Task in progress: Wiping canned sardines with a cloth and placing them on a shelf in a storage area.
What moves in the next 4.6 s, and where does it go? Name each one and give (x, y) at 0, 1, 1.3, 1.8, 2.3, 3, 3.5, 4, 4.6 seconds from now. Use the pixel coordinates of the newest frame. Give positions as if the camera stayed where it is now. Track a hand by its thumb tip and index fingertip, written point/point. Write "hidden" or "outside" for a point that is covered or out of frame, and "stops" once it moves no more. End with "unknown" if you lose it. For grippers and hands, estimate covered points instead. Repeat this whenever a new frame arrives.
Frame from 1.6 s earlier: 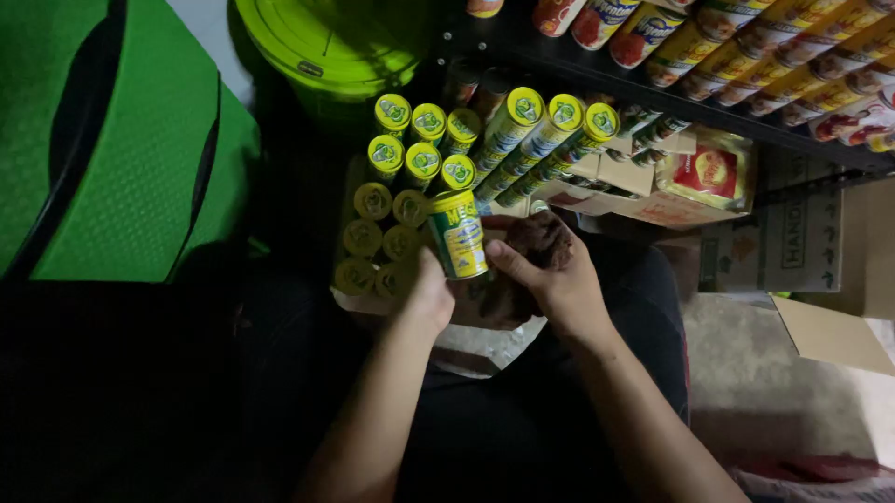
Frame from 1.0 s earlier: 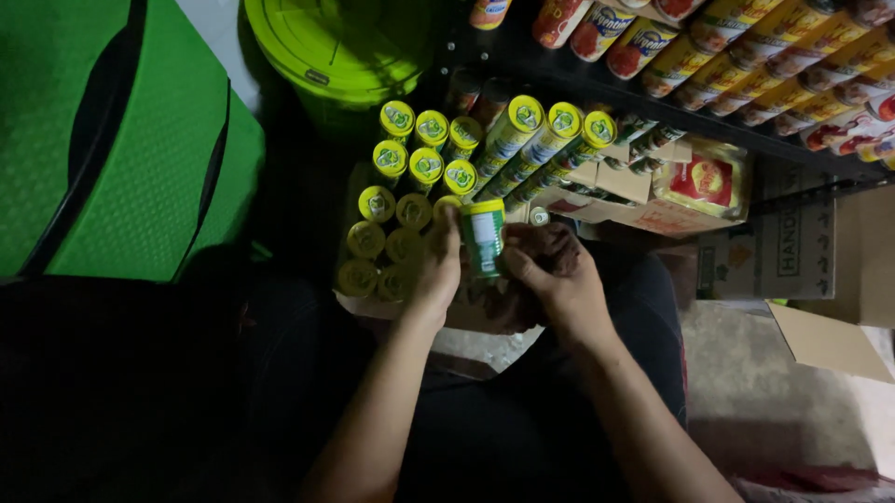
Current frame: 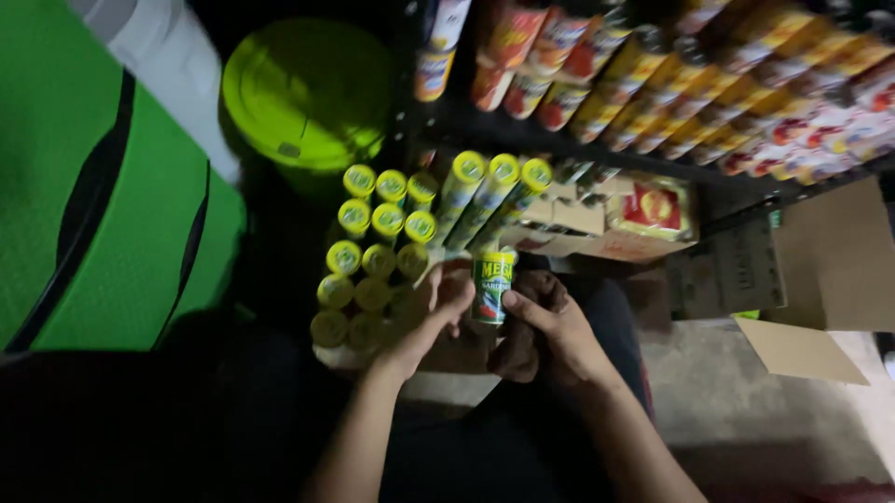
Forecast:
green and yellow Mega sardine can: (492, 286) outside outside outside outside outside hidden hidden hidden
brown cloth: (527, 324) outside outside outside outside outside (486, 284) (415, 316) (406, 325)
left hand: (478, 281)/(463, 260) outside outside outside outside (498, 11)/outside (363, 263)/(363, 227) (374, 294)/(377, 267) (382, 278)/(383, 260)
right hand: (487, 288)/(500, 286) outside outside outside outside outside (491, 244)/(483, 249) (410, 329)/(419, 306) (395, 340)/(410, 330)

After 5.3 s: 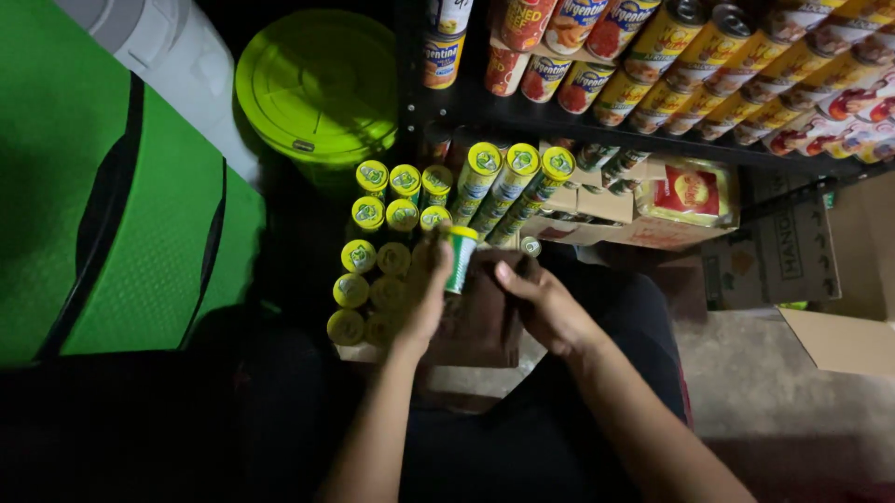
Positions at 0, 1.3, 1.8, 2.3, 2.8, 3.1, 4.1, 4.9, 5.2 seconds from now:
green and yellow Mega sardine can: (457, 258) (438, 258) (477, 281) hidden hidden hidden (450, 250) (453, 257) (456, 259)
brown cloth: (488, 300) (465, 279) (495, 246) (481, 263) (472, 290) (476, 276) (517, 283) (505, 294) (506, 291)
left hand: (448, 227)/(452, 215) (418, 236)/(435, 235) (472, 258)/(470, 242) (460, 264)/(475, 258) (453, 260)/(466, 261) (458, 247)/(474, 251) (433, 244)/(458, 241) (454, 252)/(459, 253) (456, 254)/(468, 259)
right hand: (500, 271)/(481, 266) (466, 279)/(448, 229) (497, 247)/(482, 204) (474, 263)/(459, 214) (462, 300)/(435, 248) (479, 275)/(456, 226) (516, 274)/(514, 248) (487, 279)/(501, 257) (480, 286)/(500, 265)

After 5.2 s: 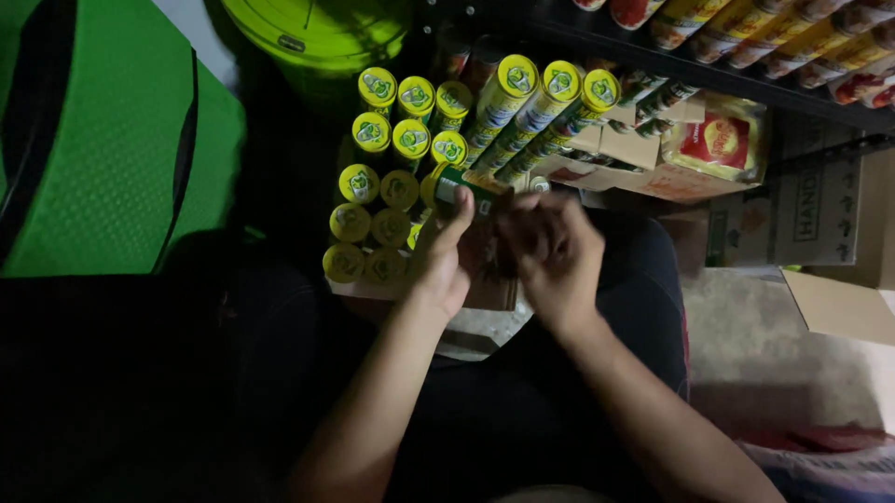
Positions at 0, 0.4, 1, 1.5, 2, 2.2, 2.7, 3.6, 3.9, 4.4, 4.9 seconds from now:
green and yellow Mega sardine can: (463, 193) (454, 181) (469, 215) (475, 212) (481, 209) (474, 203) (474, 193) (475, 211) (472, 225) (498, 205) (500, 206)
brown cloth: (520, 235) (501, 263) (520, 222) (517, 230) (529, 215) (527, 216) (547, 262) (519, 267) (516, 276) stops
left hand: (466, 186)/(474, 195) (460, 172)/(462, 158) (503, 209)/(493, 159) (486, 208)/(496, 160) (470, 225)/(498, 183) (464, 225)/(493, 164) (498, 213)/(482, 150) (459, 203)/(466, 185) (452, 202)/(465, 187) (487, 184)/(483, 187) (506, 218)/(488, 190)
right hand: (491, 226)/(517, 204) (481, 234)/(500, 213) (498, 219)/(502, 186) (488, 223)/(498, 190) (511, 207)/(515, 180) (511, 227)/(506, 197) (609, 193)/(556, 203) (513, 214)/(507, 199) (493, 231)/(492, 204) (514, 221)/(503, 199) (515, 217)/(505, 194)

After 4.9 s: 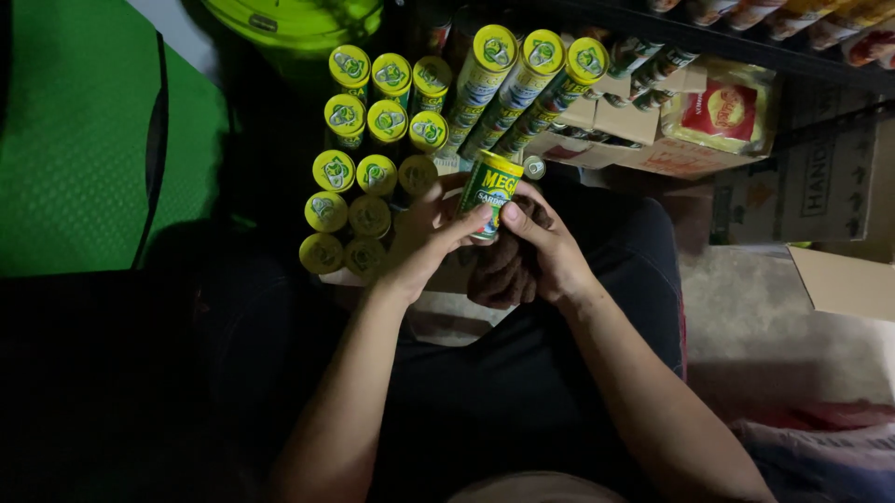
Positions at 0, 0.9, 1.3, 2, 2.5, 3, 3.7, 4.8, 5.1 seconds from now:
green and yellow Mega sardine can: (488, 197) outside hidden hidden hidden hidden hidden hidden hidden
brown cloth: (505, 263) (718, 5) outside outside outside outside (605, 123) (430, 298) (435, 291)
left hand: (493, 209)/(477, 181) outside outside outside outside outside (550, 41)/outside (421, 309)/(388, 278) (426, 301)/(403, 276)
right hand: (505, 208)/(496, 183) outside unknown

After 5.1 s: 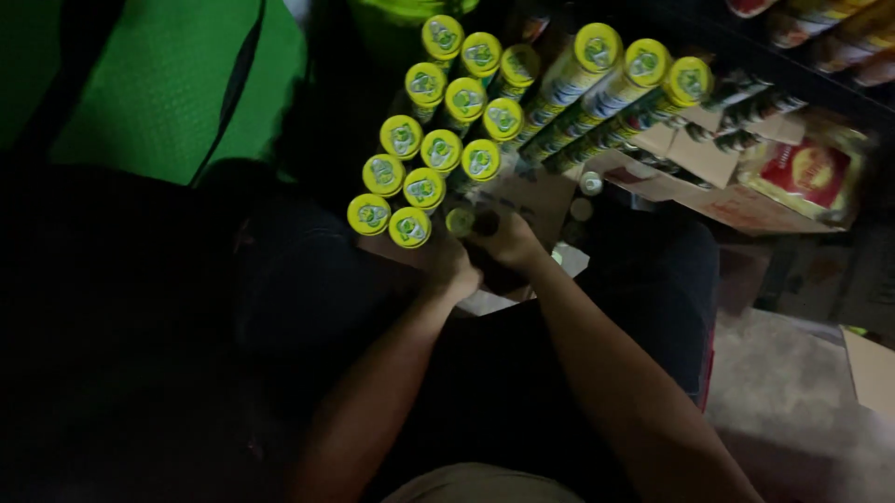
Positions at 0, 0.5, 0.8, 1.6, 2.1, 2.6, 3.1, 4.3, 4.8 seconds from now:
green and yellow Mega sardine can: (460, 226) (503, 224) (525, 191) (481, 171) (518, 192) hidden hidden (530, 226) (542, 186)
brown cloth: (491, 254) (546, 256) (563, 219) (526, 176) (562, 172) (533, 199) (536, 202) (555, 198) (572, 213)
left hand: (472, 268)/(454, 238) (526, 245)/(496, 232) (547, 183)/(534, 176) (460, 167)/(495, 160) (496, 173)/(505, 156) (485, 168)/(494, 168) (492, 181)/(524, 183) (505, 166)/(517, 177) (518, 168)/(528, 182)
right hand: (461, 237)/(484, 239) (529, 213)/(530, 224) (615, 180)/(566, 181) (531, 208)/(528, 116) (549, 191)/(555, 119) (544, 202)/(527, 136) (528, 250)/(513, 173) (563, 202)/(554, 137) (539, 245)/(514, 175)

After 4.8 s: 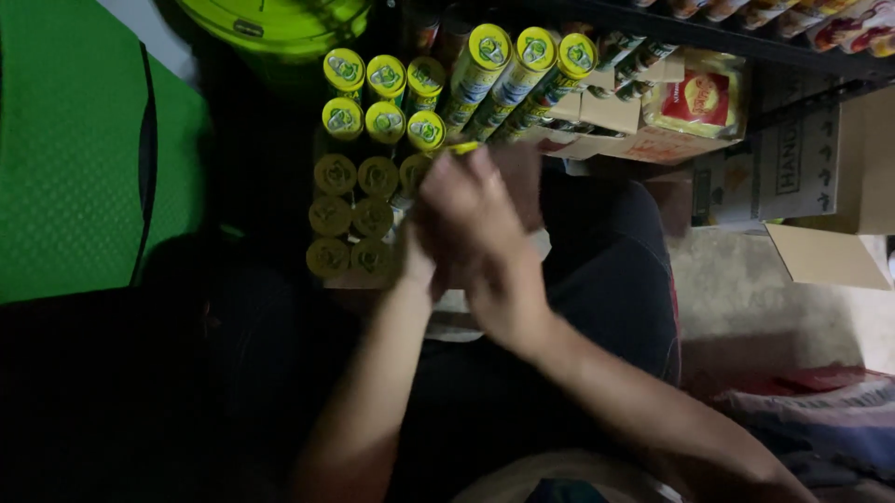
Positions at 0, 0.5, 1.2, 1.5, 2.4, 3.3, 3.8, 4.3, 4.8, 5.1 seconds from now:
green and yellow Mega sardine can: (463, 175) (434, 178) (454, 184) (466, 187) (458, 187) (459, 185) (463, 187) (466, 189) (470, 196) (480, 183)
brown cloth: (492, 196) (444, 258) (490, 255) (504, 244) (556, 239) (512, 182) (500, 208) (532, 259) (516, 250) (520, 238)
left hand: (438, 162)/(454, 170) (402, 151)/(431, 154) (436, 173)/(461, 180) (448, 183)/(465, 187) (490, 208)/(463, 143) (479, 203)/(467, 146) (485, 204)/(475, 163) (499, 210)/(437, 156) (497, 202)/(448, 159) (488, 217)/(453, 159)
right hand: (473, 233)/(427, 177) (421, 307)/(423, 236) (492, 242)/(484, 217) (496, 235)/(487, 207) (525, 235)/(546, 200) (506, 209)/(516, 169) (491, 223)/(511, 227) (514, 213)/(516, 196) (491, 207)/(483, 194) (505, 195)/(495, 178)

